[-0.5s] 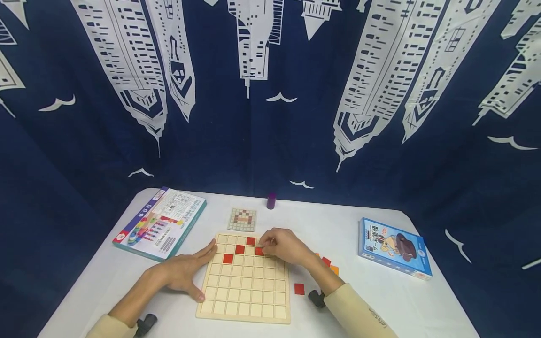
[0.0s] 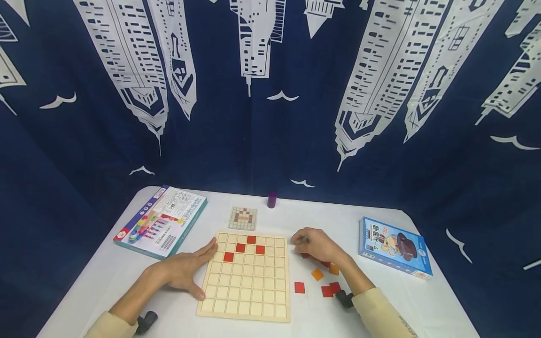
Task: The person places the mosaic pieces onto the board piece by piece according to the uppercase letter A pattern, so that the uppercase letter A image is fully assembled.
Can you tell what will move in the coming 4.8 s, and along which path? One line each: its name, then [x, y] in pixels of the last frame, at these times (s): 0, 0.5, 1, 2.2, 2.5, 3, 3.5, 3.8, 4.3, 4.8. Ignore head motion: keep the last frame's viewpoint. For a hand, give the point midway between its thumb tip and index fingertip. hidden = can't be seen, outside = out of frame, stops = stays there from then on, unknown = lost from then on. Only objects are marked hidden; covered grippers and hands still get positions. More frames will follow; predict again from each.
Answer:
red square mosaic tile: [304, 254] [303, 252] [302, 250] [302, 249] [300, 249] [288, 247] [267, 251] [251, 254] [231, 262] [226, 267]
right hand: [298, 247] [307, 252] [306, 252] [306, 251] [304, 249] [294, 245] [273, 247] [258, 250] [238, 259] [234, 266]

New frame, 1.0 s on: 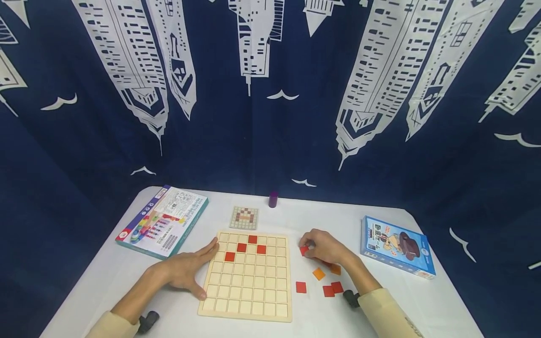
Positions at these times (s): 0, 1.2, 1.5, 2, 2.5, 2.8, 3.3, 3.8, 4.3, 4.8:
red square mosaic tile: [303, 250] [303, 249] [301, 249] [289, 247] [268, 250] [252, 254] [232, 261] [227, 267] stops
right hand: [308, 251] [307, 250] [306, 249] [295, 245] [274, 247] [259, 250] [239, 259] [235, 266] stops

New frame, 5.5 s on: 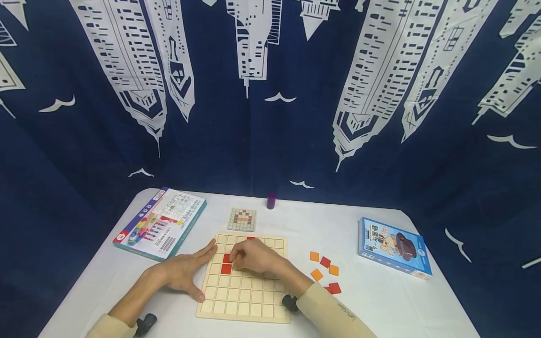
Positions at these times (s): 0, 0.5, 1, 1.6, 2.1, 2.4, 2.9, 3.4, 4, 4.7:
red square mosaic tile: [325, 262] [325, 262] [325, 262] [325, 261] [325, 261] [324, 261] [326, 260] [325, 259] [321, 258] [300, 258]
right hand: [240, 265] [290, 255] [327, 257] [330, 263] [330, 263] [329, 263] [331, 261] [330, 259] [327, 256] [306, 256]

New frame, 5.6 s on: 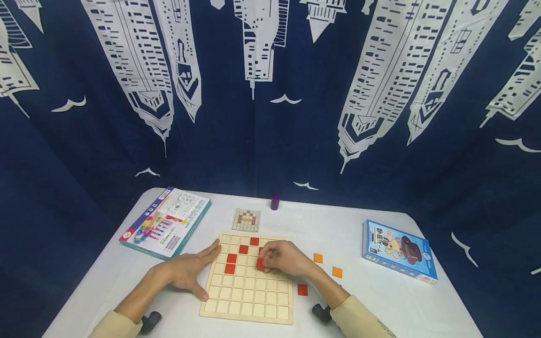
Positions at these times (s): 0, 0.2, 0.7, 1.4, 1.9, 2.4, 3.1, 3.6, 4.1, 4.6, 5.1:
red square mosaic tile: [261, 264] [249, 267] [229, 275] [227, 280] stops
right hand: [268, 262] [257, 265] [237, 274] [235, 279] [235, 280] [236, 280] [269, 269] [309, 275] [306, 290] stops

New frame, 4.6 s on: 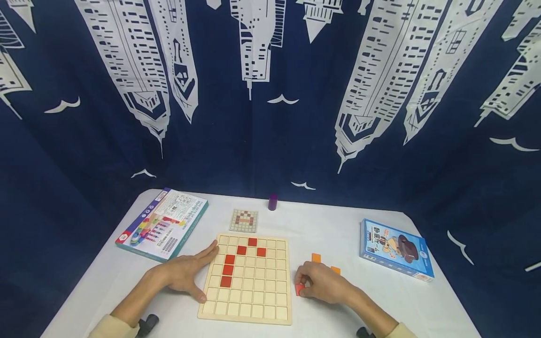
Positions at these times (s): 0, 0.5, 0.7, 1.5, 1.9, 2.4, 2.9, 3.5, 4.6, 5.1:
red square mosaic tile: [299, 289] [300, 288] [299, 288] [287, 276] [276, 267] [271, 262] stops
right hand: [304, 291] [303, 290] [303, 290] [292, 273] [284, 265] [278, 260] [276, 261] [276, 261] [317, 265] [342, 288]

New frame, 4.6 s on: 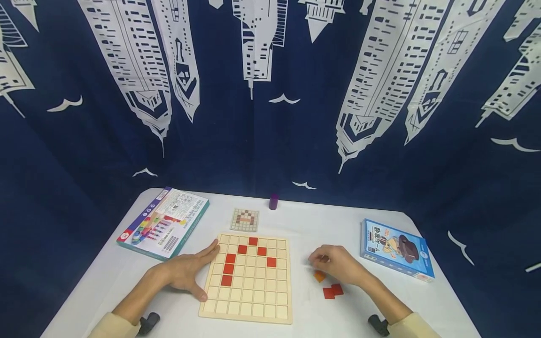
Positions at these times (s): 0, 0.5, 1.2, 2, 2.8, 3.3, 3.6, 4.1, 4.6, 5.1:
red square mosaic tile: [336, 289] [336, 289] [336, 288] [335, 284] [304, 278] [282, 273] [275, 272] stops
right hand: [317, 264] [342, 288] [342, 290] [341, 284] [311, 276] [289, 271] [283, 270] [280, 271] stops

